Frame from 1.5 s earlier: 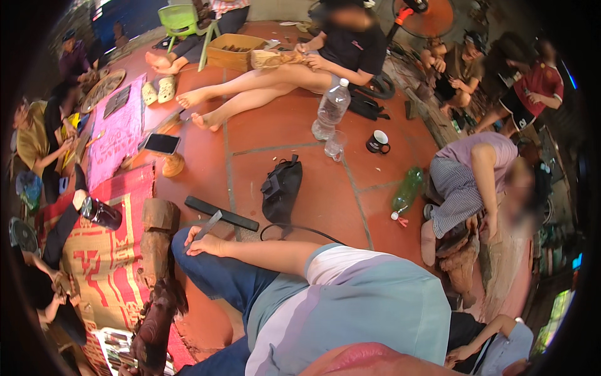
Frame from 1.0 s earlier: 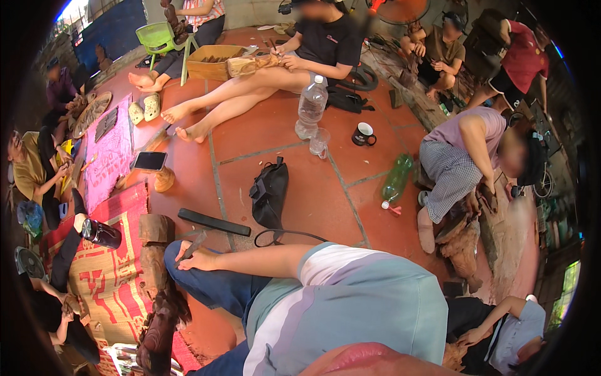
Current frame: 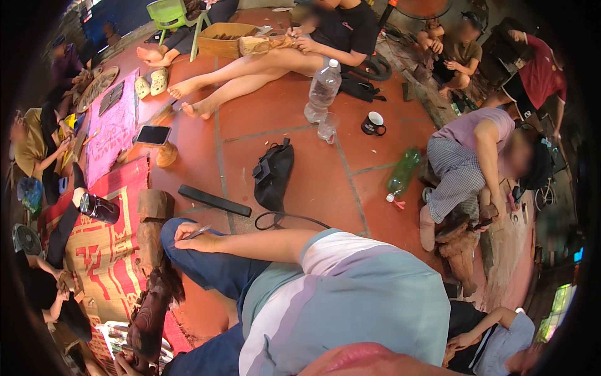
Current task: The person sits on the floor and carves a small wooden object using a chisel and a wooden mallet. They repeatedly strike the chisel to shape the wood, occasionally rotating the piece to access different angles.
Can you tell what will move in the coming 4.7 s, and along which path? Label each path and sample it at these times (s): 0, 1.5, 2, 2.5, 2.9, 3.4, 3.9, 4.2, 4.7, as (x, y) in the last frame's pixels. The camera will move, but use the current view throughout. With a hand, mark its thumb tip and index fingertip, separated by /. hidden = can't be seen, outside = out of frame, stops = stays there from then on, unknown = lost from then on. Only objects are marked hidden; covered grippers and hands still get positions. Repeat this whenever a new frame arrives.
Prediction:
dark carved wooden statue: (150, 318) (154, 327) (154, 327) (153, 325) (155, 329) (155, 321) (168, 334) (161, 317) (160, 311)
flat metal carving chisel: (194, 234) (167, 264) (164, 275) (167, 263) (194, 227) (193, 233) (192, 234) (192, 232) (194, 226)
left hand: (119, 355)/(118, 350) (122, 355)/(126, 352) (122, 356)/(127, 353) (124, 357)/(127, 354) (137, 367)/(135, 364) (130, 359)/(129, 358) (130, 336)/(130, 341) (130, 318)/(128, 323) (132, 330)/(119, 321)
right hand: (178, 247)/(180, 243) (165, 276)/(162, 273) (162, 282)/(161, 279) (169, 278)/(167, 274) (182, 245)/(184, 244) (182, 248)/(185, 246) (181, 248)/(184, 246) (181, 244)/(184, 244) (181, 241)/(182, 240)

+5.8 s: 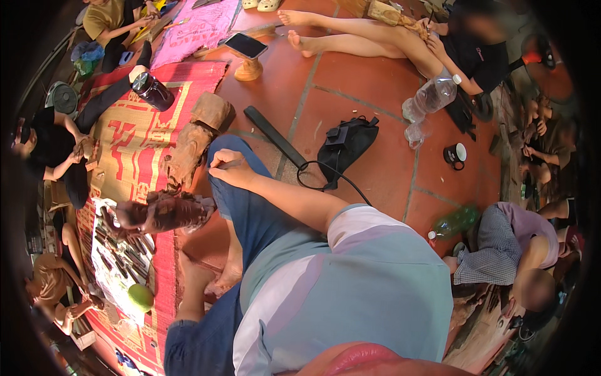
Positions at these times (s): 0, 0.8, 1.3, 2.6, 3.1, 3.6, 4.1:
flat metal carving chisel: (225, 164) (228, 171) (234, 148) (218, 92) (234, 98) (254, 84) (239, 97)
left hand: (188, 251)/(196, 246) (187, 350)/(188, 343) (200, 297)/(193, 302) (218, 205)/(220, 196) (180, 248)/(151, 239) (157, 220)/(134, 216) (157, 207)/(139, 207)
right hand: (212, 171)/(217, 168) (210, 177)/(212, 175) (214, 162)/(214, 161) (191, 120)/(202, 116) (215, 130)/(224, 125) (245, 79)/(248, 83) (226, 97)/(233, 100)

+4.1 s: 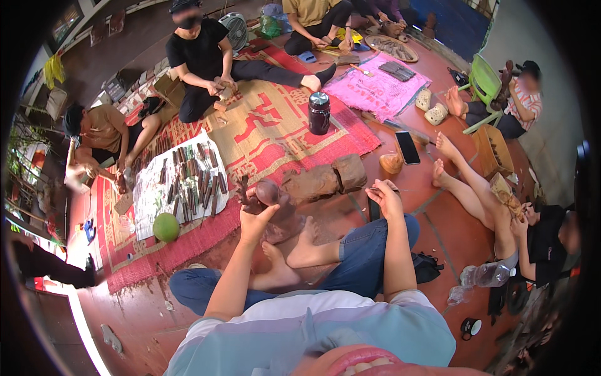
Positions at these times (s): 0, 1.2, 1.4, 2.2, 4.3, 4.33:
flat metal carving chisel: (386, 189) (343, 186) (331, 189) (313, 200) (325, 178) (324, 180)
left hand: (277, 206)/(262, 191) (266, 214)/(245, 188) (271, 217)/(250, 191) (283, 219)/(266, 196) stops
right hand: (378, 181)/(381, 187) (331, 183)/(319, 183) (315, 191)/(310, 190) (287, 206)/(288, 205) (299, 190)/(302, 188) (297, 194)/(300, 191)

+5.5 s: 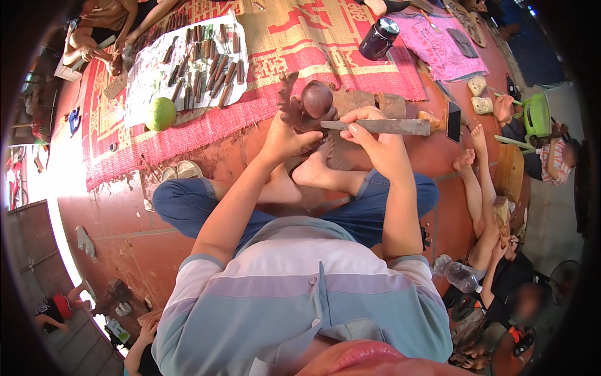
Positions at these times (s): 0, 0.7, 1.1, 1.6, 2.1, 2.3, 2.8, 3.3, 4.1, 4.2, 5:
flat metal carving chisel: (377, 126) (301, 92) (303, 92) (314, 94) (356, 71) (415, 107) (399, 140) (385, 137) (390, 132) (393, 134) (384, 124)
left hand: (321, 137)/(310, 107) (323, 135)/(311, 99) (324, 131)/(311, 106) (324, 129)/(314, 106) (322, 133)/(309, 103) (308, 148)/(294, 126) (316, 156)/(300, 117) (332, 142)/(306, 123) (334, 137)/(311, 133) (334, 134)/(308, 129) (333, 144)/(308, 123)
right hand: (351, 124)/(349, 121) (306, 107)/(301, 101) (308, 108)/(304, 104) (311, 107)/(308, 102) (338, 85)/(338, 82) (396, 103)/(401, 98) (381, 134)/(387, 132) (371, 131)/(377, 131) (386, 125)/(387, 125) (386, 124)/(387, 124) (384, 120)/(376, 113)

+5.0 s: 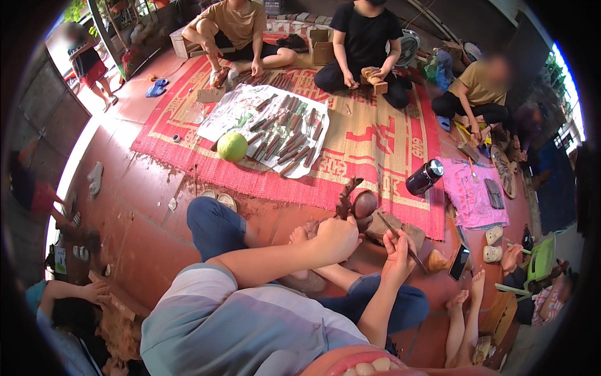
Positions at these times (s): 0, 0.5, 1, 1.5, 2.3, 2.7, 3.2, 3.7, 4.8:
dark carved wooden statue: (357, 211) (359, 212) (360, 203) (355, 206) (347, 206) (345, 221) (352, 215) (348, 225) (345, 215)
flat metal carving chisel: (402, 242) (397, 236) (382, 231) (382, 250) (364, 242) (395, 236) (360, 229) (381, 244) (412, 253)
left hand: (358, 244)/(348, 221) (358, 237)/(346, 220) (358, 238)/(354, 219) (322, 200)/(347, 216) (324, 209)/(352, 224) (323, 223)/(327, 223) (332, 257)/(334, 256) (340, 245)/(346, 236) (336, 202)/(338, 194)
right hand: (404, 239)/(400, 232) (393, 225)/(390, 213) (380, 225)/(376, 212) (377, 242)/(383, 232) (357, 229)/(359, 228) (388, 228)/(381, 224) (364, 239)/(370, 226) (382, 244)/(384, 237) (409, 251)/(418, 242)

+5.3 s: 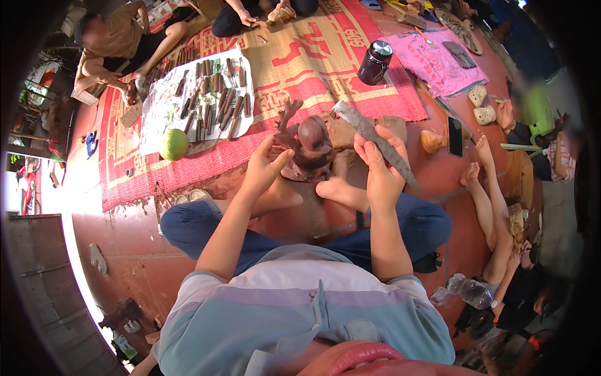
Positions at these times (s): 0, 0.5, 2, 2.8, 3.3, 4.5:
flat metal carving chisel: (376, 141) (374, 141) (378, 96) (414, 149) (427, 157) (388, 184)
left hand: (292, 152)/(286, 135) (290, 126)/(288, 112) (263, 123)/(286, 113) (269, 101)/(282, 106) (260, 202)/(251, 201) (291, 234)/(288, 212)
right hand: (368, 145)/(375, 130) (354, 143)/(357, 129) (342, 96)/(346, 93) (406, 140)/(408, 134) (423, 145)/(411, 137) (377, 179)/(370, 174)

